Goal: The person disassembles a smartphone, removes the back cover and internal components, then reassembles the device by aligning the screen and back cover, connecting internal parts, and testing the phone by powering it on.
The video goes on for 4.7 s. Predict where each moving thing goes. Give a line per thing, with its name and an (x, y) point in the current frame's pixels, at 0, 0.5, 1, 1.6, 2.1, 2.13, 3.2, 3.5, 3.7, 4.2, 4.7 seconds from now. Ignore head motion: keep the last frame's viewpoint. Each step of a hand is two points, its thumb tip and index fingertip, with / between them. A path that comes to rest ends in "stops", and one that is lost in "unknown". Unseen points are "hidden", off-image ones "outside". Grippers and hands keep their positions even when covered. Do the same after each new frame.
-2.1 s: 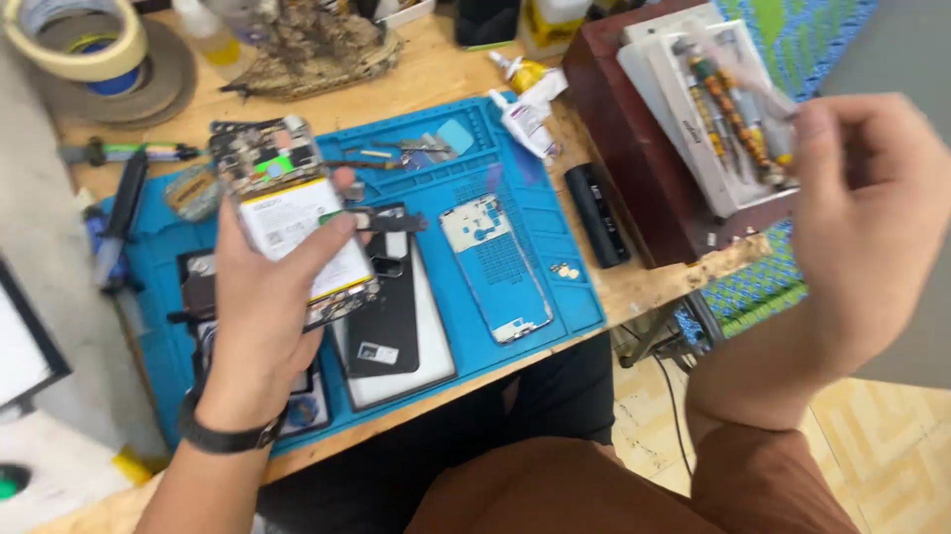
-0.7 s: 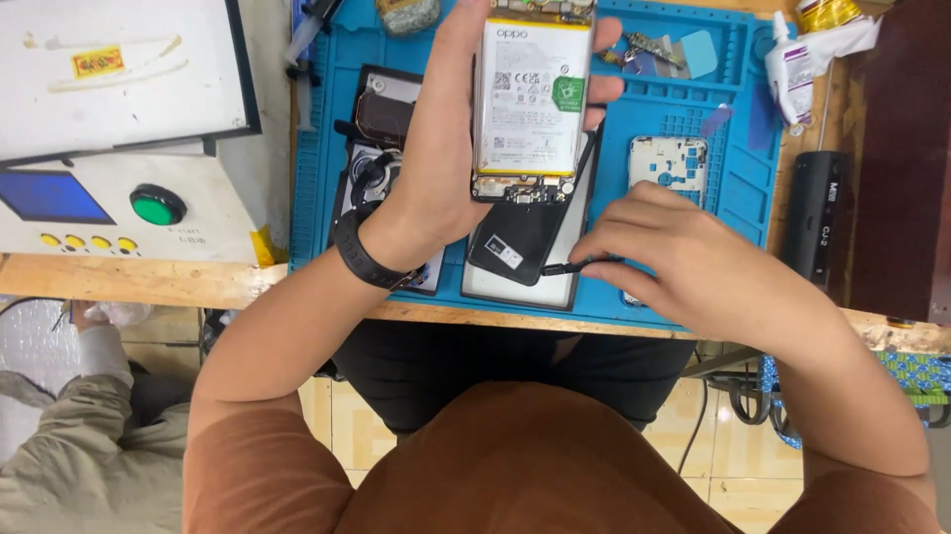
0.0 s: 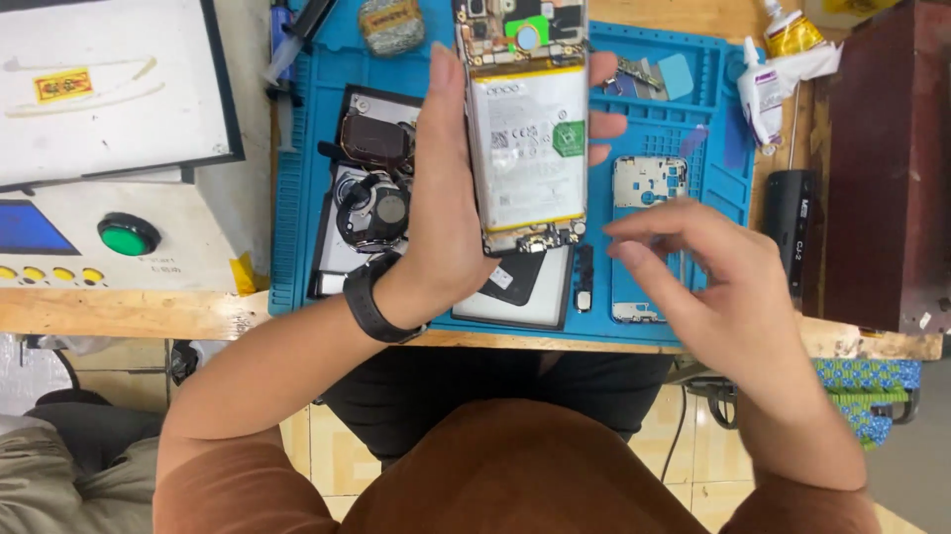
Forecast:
opened Oppo smartphone: (528, 119) (556, 175) (581, 180) (548, 163) (562, 165) (562, 165) (507, 172) (517, 185) (524, 188) (527, 189) (599, 251)
left hand: (444, 64)/(581, 40) (501, 297)/(486, 269) (525, 287)/(512, 240) (452, 248)/(531, 109) (536, 260)/(521, 141) (540, 259)/(526, 141) (435, 233)/(530, 64) (451, 264)/(546, 89) (455, 264)/(553, 99) (461, 264)/(556, 104) (523, 306)/(609, 147)
right hand: (624, 244)/(612, 234) (550, 290)/(586, 232) (556, 298)/(591, 244) (548, 295)/(588, 248) (546, 295)/(589, 245) (547, 295)/(589, 245) (537, 299)/(562, 247) (537, 307)/(562, 260) (540, 311)/(565, 271) (544, 314)/(565, 269) (771, 250)/(748, 186)

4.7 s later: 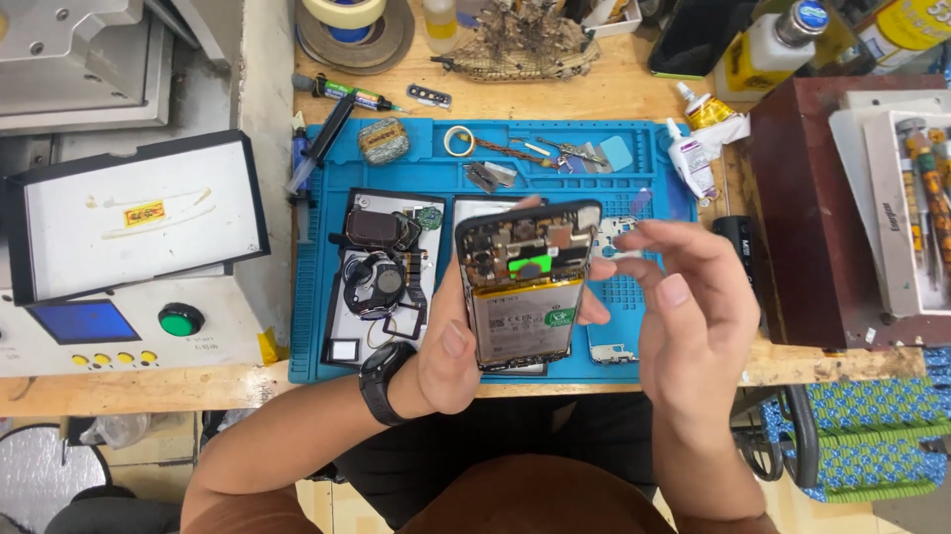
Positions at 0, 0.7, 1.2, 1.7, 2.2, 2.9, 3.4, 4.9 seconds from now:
opened Oppo smartphone: (525, 289) (561, 321) (553, 291) (488, 218) (490, 215) (496, 209) (543, 215) (539, 211)
small black speaker module: hidden hidden hidden (559, 324) (583, 310) (605, 322) (622, 332) (578, 320)
left hand: (459, 331)/(533, 213) (526, 390)/(568, 258) (514, 342)/(555, 217) (426, 193)/(501, 151) (435, 190)/(504, 150) (494, 210)/(495, 164) (531, 237)/(542, 192) (525, 231)/(529, 179)
right hand: (666, 278)/(649, 231) (630, 290)/(633, 279) (641, 272)/(631, 247) (560, 363)/(561, 339) (621, 312)/(608, 311) (576, 370)/(557, 335) (632, 334)/(646, 320) (606, 316)/(618, 307)

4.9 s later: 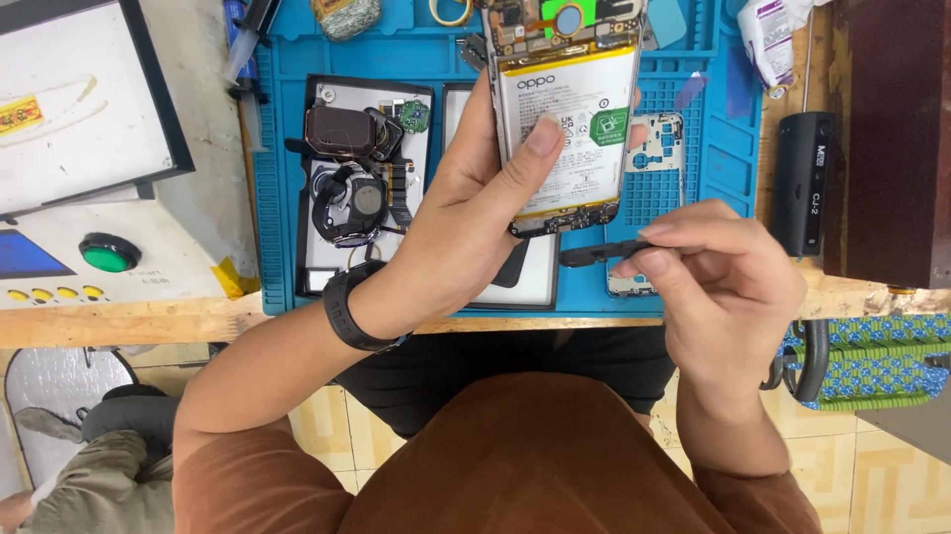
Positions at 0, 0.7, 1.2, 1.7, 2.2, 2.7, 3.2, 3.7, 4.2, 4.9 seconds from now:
opened Oppo smartphone: (565, 104) (585, 123) (591, 124) (574, 120) (570, 117) (591, 125) (690, 169) (700, 238) (688, 234) (569, 295)
small black speaker module: (603, 252) (608, 246) (608, 249) (612, 254) (611, 248) (615, 255) (678, 298) (688, 367) (695, 363) (630, 378)
left hand: (544, 136)/(552, 54) (596, 257)/(597, 84) (603, 261)/(613, 94) (603, 264)/(616, 92) (600, 262)/(601, 105) (622, 268)/(625, 92) (665, 323)/(661, 207) (704, 414)/(682, 280) (703, 377)/(671, 283) (576, 339)/(517, 244)
right hand: (642, 249)/(658, 238) (623, 248)/(643, 229) (624, 251)/(651, 221) (650, 253)/(653, 245) (650, 246)/(651, 231) (644, 242)/(638, 228) (720, 292)/(724, 279) (736, 345)/(722, 335) (729, 364)/(725, 341) (667, 377)/(662, 362)

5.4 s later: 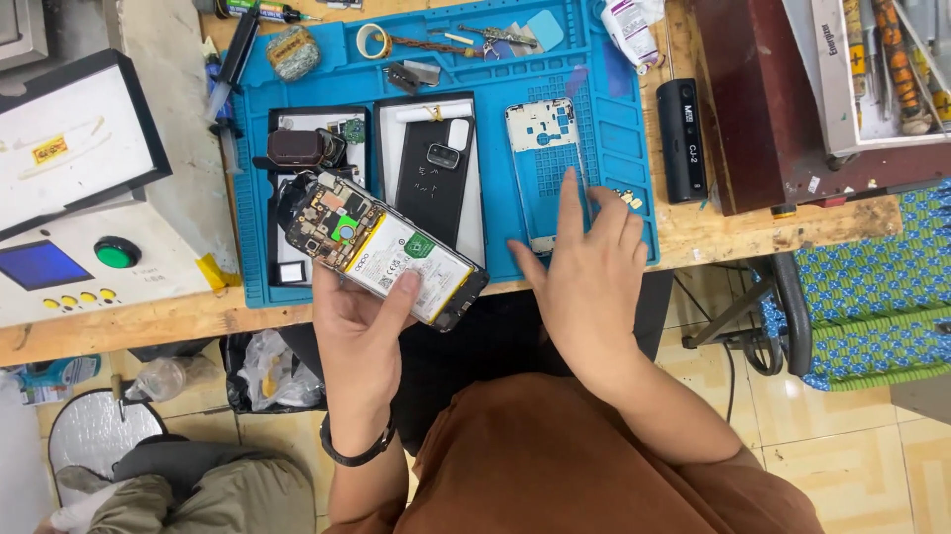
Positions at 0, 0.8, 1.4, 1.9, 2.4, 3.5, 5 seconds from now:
opened Oppo smartphone: (386, 252) (430, 262) (442, 266) (465, 270) (466, 269) (519, 421) (539, 421)
small black speaker module: (462, 301) (484, 320) (490, 328) (508, 328) hidden hidden hidden
blue-edged phone midframe: (550, 175) (610, 137) (603, 134) (513, 238) (477, 264) (525, 426) (543, 425)
left hand: (412, 274)/(354, 226) (440, 283)/(413, 238) (449, 289)/(428, 242) (418, 281)/(450, 244) (427, 286)/(446, 242) (495, 429)/(512, 407) (507, 414)/(507, 401)
right hand: (517, 242)/(574, 178) (545, 191)/(608, 116) (537, 188)/(637, 82) (492, 320)/(532, 188) (474, 337)/(502, 214) (547, 386)/(533, 384) (576, 402)/(560, 391)

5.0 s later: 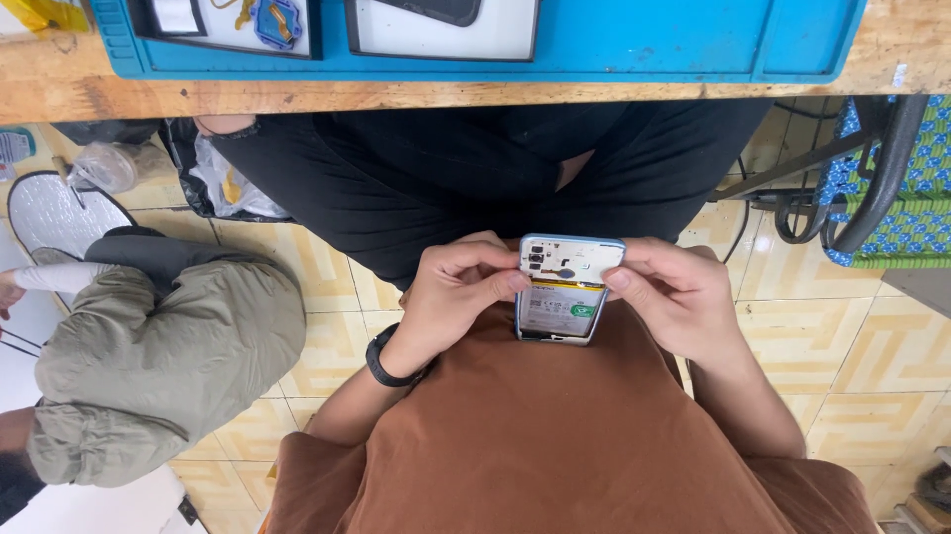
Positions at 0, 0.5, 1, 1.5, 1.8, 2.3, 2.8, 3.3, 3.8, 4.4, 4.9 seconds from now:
opened Oppo smartphone: (565, 289) (797, 191) (888, 10) outside outside outside outside outside outside outside outside
blue-edged phone midframe: (565, 289) (788, 221) (873, 42) (844, 26) (817, 27) (770, 29) outside (872, 33) (896, 34) (908, 12) outside
left hand: (526, 276)/(528, 259) (704, 231)/(739, 197) (853, 29)/(853, 14) (819, 54)/outside (791, 37)/(803, 12) (748, 51)/(750, 13) unknown
right hand: (618, 271)/(600, 254) (889, 218)/outside (908, 50)/(893, 30) (873, 45)/(868, 19) (800, 69)/(819, 7) (802, 35)/(798, 9) outside outside/(936, 25) (930, 122)/(950, 12) outside outside

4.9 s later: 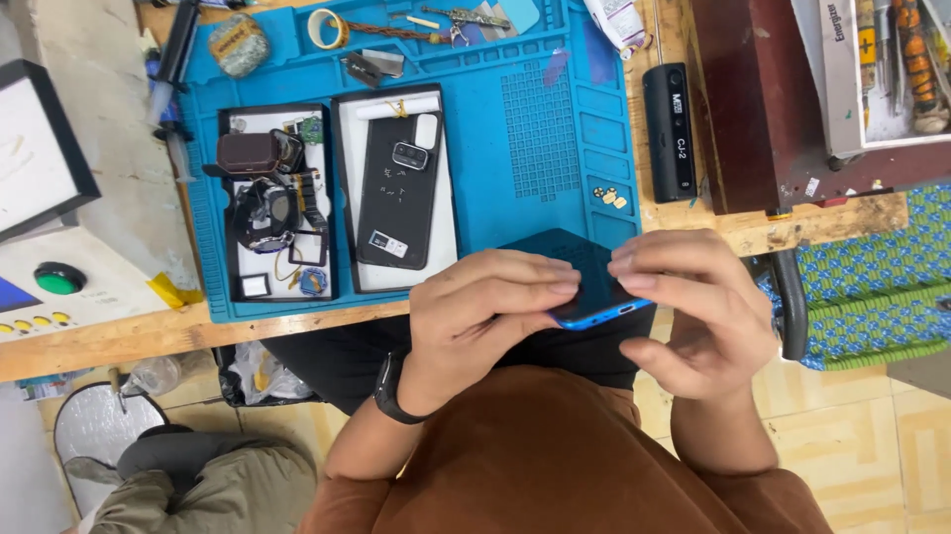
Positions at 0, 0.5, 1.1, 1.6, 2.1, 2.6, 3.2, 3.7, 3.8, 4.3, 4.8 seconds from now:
opened Oppo smartphone: (572, 279) (625, 285) (635, 263) (629, 264) (597, 262) (623, 247) (602, 246) (597, 242) (607, 234) (685, 243) (614, 222)
blue-edged phone midframe: (582, 300) (620, 308) (634, 273) (628, 277) (592, 274) (623, 247) (625, 246) (616, 243) (621, 234) (700, 259) (614, 222)
left hand: (559, 319)/(564, 293) (611, 308)/(618, 273) (628, 275)/(623, 258) (619, 285)/(620, 272) (579, 285)/(583, 248) (587, 269)/(543, 157) (640, 373)/(596, 256) (636, 375)/(584, 255) (637, 369)/(596, 271) (604, 337)/(605, 320) (542, 272)/(550, 256)
right hand: (626, 348)/(633, 280) (675, 339)/(652, 313) (673, 283)/(656, 266) (638, 295)/(642, 265) (644, 285)/(635, 273) (706, 267)/(689, 250) (603, 262)/(557, 225) (600, 266)/(571, 216) (607, 255)/(579, 202) (632, 279)/(633, 215) (629, 272)/(669, 225)

